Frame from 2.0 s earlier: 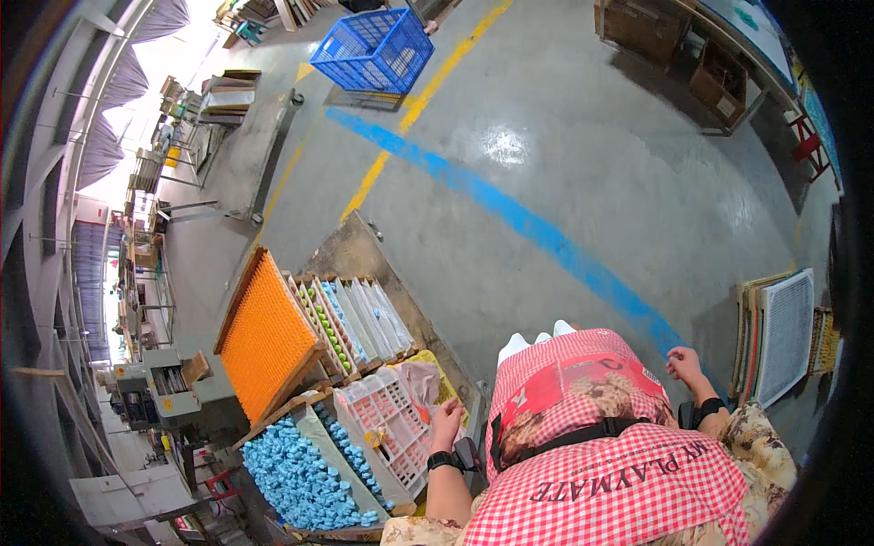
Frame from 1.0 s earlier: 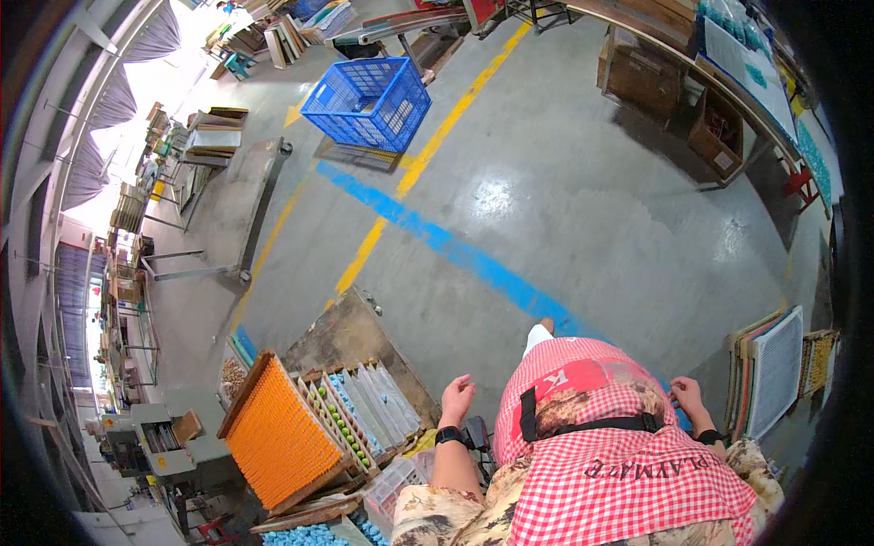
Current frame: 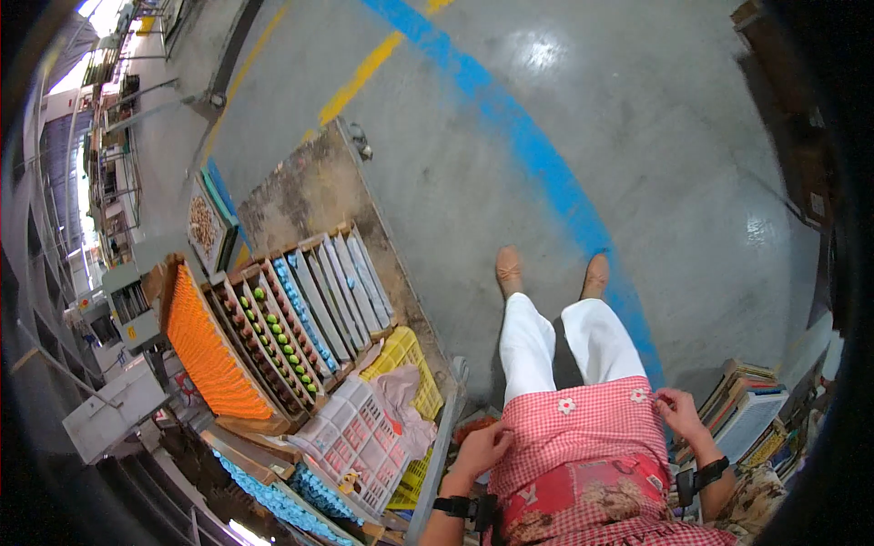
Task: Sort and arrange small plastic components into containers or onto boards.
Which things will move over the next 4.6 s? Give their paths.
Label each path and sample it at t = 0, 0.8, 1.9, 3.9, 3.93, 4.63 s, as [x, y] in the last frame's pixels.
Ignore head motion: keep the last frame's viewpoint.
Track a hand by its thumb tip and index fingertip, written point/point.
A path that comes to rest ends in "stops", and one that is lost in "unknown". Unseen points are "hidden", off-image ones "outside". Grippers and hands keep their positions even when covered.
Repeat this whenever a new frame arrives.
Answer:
left hand: [512, 436]/[509, 429] [491, 433]/[487, 452] [493, 432]/[490, 450] unknown
right hand: [659, 403]/[657, 397] [596, 398]/[596, 396] [592, 391]/[591, 389] unknown

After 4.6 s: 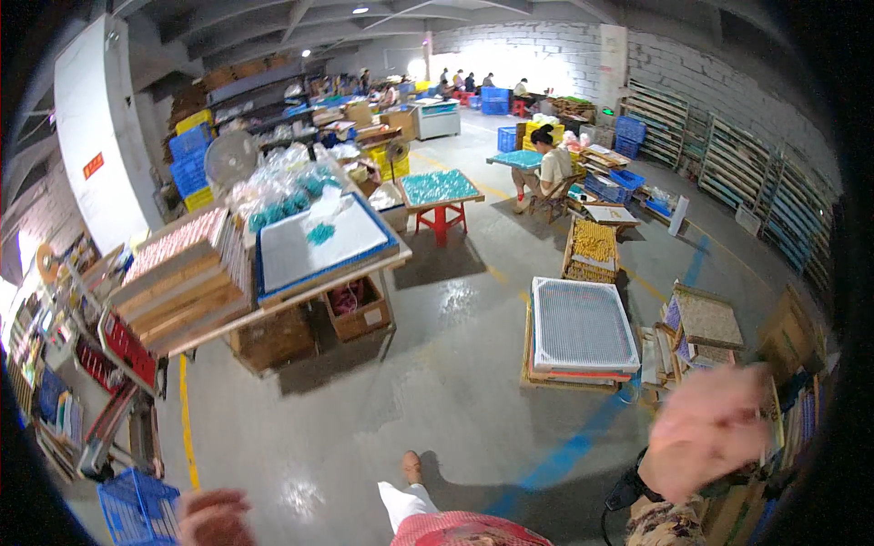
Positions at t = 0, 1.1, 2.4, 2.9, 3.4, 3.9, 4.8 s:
translucent white plastic container: [325, 206] [325, 206] [325, 206] [321, 217] [348, 229] [360, 239] [361, 237]
left hand: [268, 497]/[259, 474] [373, 302]/[374, 298] [378, 266]/[370, 267] [376, 228]/[366, 246] [374, 238]/[365, 253] [373, 257]/[373, 265] [374, 256]/[371, 264]
right hand: [702, 444]/[705, 427] [542, 369]/[543, 373] [342, 213]/[339, 212] [335, 219]/[324, 223] [338, 235]/[323, 241] [341, 237]/[332, 239] [335, 232]/[330, 235]

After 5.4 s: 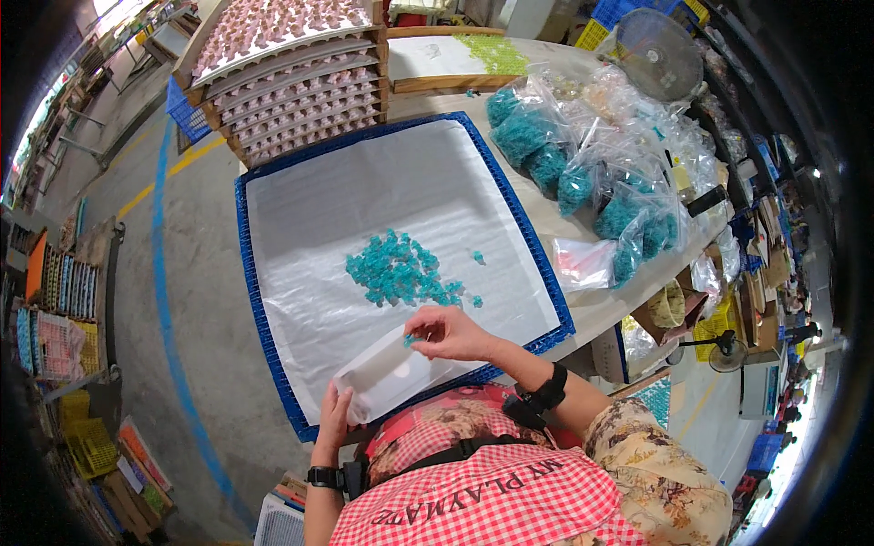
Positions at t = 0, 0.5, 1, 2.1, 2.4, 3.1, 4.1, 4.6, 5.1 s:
left hand: [350, 390]/[353, 378] [353, 390]/[352, 373] [352, 389]/[350, 372] [350, 389]/[350, 374] [349, 388]/[348, 372] [351, 388]/[350, 374] [351, 392]/[351, 377] [333, 416]/[333, 393] [336, 396]/[335, 371]
right hand: [416, 344]/[410, 330] [438, 300]/[427, 283] [449, 295]/[444, 281] [423, 313]/[418, 302] [437, 297]/[430, 285] [438, 307]/[437, 294] [440, 282]/[437, 272] [434, 314]/[423, 299] [412, 341]/[401, 323]

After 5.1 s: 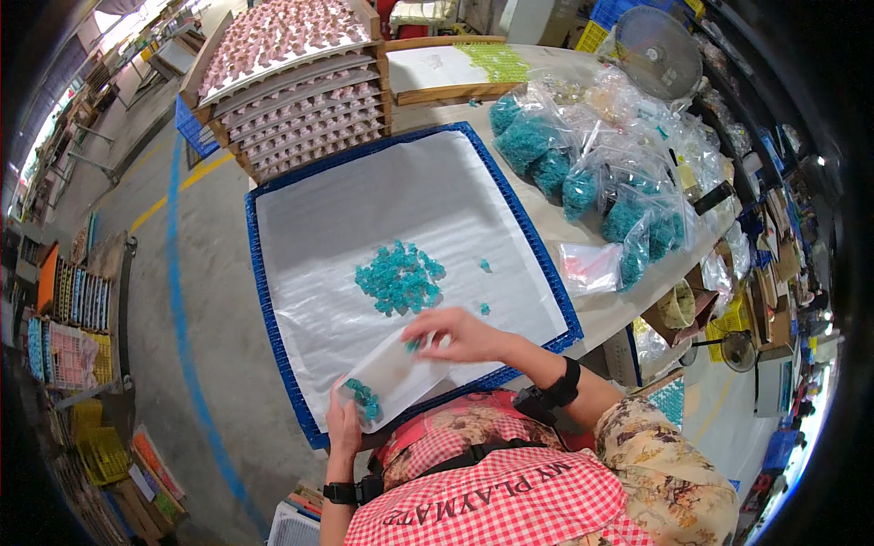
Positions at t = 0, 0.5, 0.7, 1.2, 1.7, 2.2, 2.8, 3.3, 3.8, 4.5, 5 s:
small teal plastic piece: [485, 265] [484, 282] [472, 303] [462, 298] hidden hidden hidden hidden hidden hidden hidden
right hand: [420, 349]/[409, 332] [485, 290]/[480, 282] [486, 316]/[480, 311] [464, 305]/[457, 293] [437, 267]/[422, 244] [482, 301]/[481, 291] [417, 355]/[410, 344] [453, 295]/[450, 286] [432, 315]/[421, 311] [419, 340]/[413, 326] [449, 287]/[447, 275]

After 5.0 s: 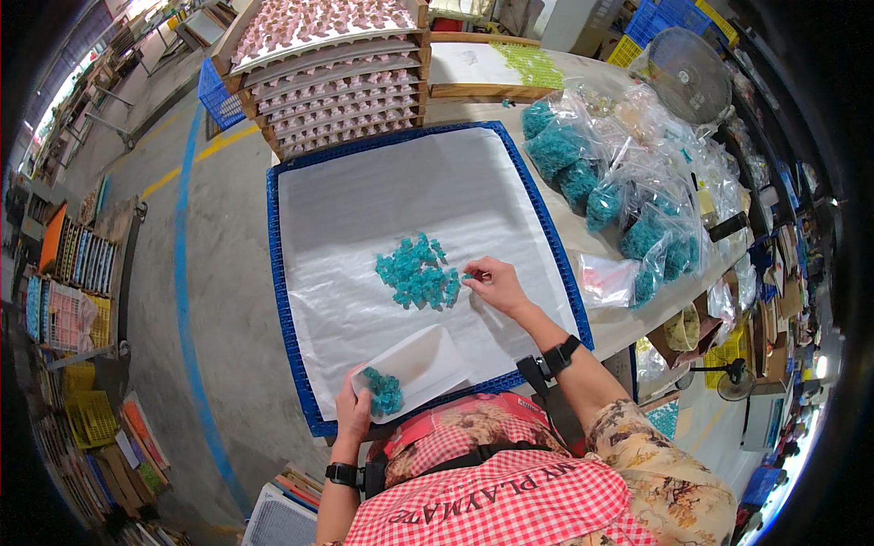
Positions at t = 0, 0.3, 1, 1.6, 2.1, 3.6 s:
right hand: [466, 285]/[465, 273] [430, 331]/[424, 311] [468, 295]/[460, 283] [466, 290]/[463, 280] [428, 341]/[425, 335] [419, 275]/[411, 256]

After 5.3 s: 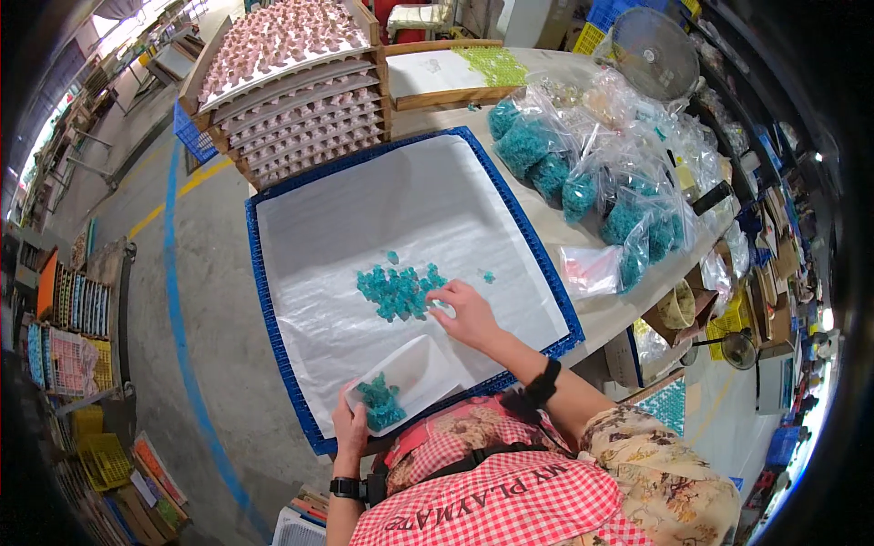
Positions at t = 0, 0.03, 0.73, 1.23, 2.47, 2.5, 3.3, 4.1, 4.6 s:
right hand: [434, 312]/[432, 298] [437, 311]/[434, 298] [443, 302]/[435, 291] [434, 288]/[437, 272] [446, 276]/[439, 264] [443, 274]/[438, 262] [436, 292]/[434, 283] [427, 313]/[423, 311] [430, 296]/[423, 287]

